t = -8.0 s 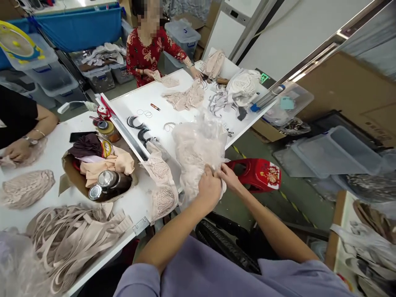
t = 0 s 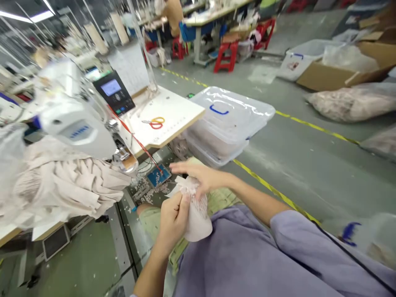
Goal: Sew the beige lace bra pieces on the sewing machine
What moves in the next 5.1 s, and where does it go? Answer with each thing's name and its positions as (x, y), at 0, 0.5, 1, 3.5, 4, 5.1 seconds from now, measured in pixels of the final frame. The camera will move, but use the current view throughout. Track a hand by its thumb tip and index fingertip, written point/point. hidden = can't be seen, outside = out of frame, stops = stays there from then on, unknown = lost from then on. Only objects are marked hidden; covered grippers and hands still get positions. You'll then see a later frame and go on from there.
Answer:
beige lace bra piece: (194, 208) (230, 211) (179, 188) (176, 168) (162, 186) (142, 170)
left hand: (186, 194)/(184, 211) (232, 192)/(212, 209) (159, 178)/(158, 194) (165, 168)/(168, 181) (153, 181)/(156, 192) (124, 167)/(120, 179)

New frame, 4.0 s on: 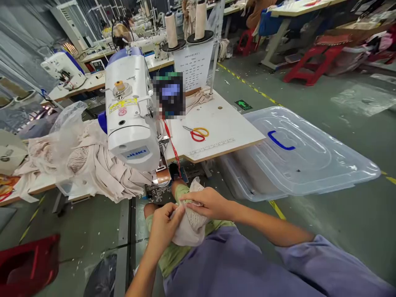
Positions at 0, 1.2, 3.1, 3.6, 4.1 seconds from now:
beige lace bra piece: (192, 219) (173, 187) (242, 212) (198, 185) (188, 207)
left hand: (183, 207)/(181, 217) (156, 175)/(149, 186) unknown
right hand: (189, 204)/(180, 200) (170, 170)/(171, 169) (195, 191)/(198, 186) (189, 200)/(194, 199) (178, 201)/(182, 199)

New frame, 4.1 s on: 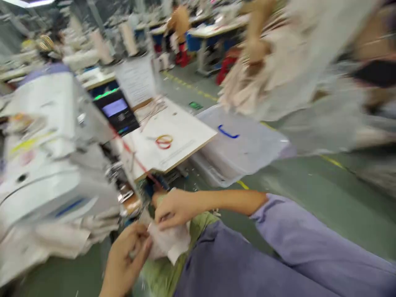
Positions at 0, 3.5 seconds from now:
left hand: (146, 238)/(140, 255) (149, 226)/(151, 223)
right hand: (155, 234)/(159, 230) (156, 241)/(170, 239)

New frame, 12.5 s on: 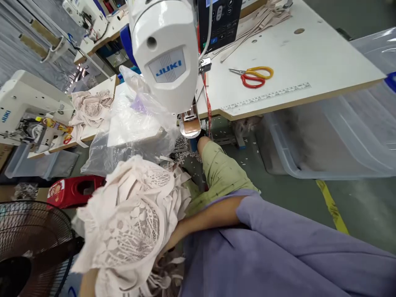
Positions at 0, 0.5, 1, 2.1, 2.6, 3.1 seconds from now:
bundle of beige lace bra pieces: hidden hidden (174, 179) (188, 135) stops
beige lace bra piece: hidden hidden hidden (227, 170) (228, 164) (230, 156)

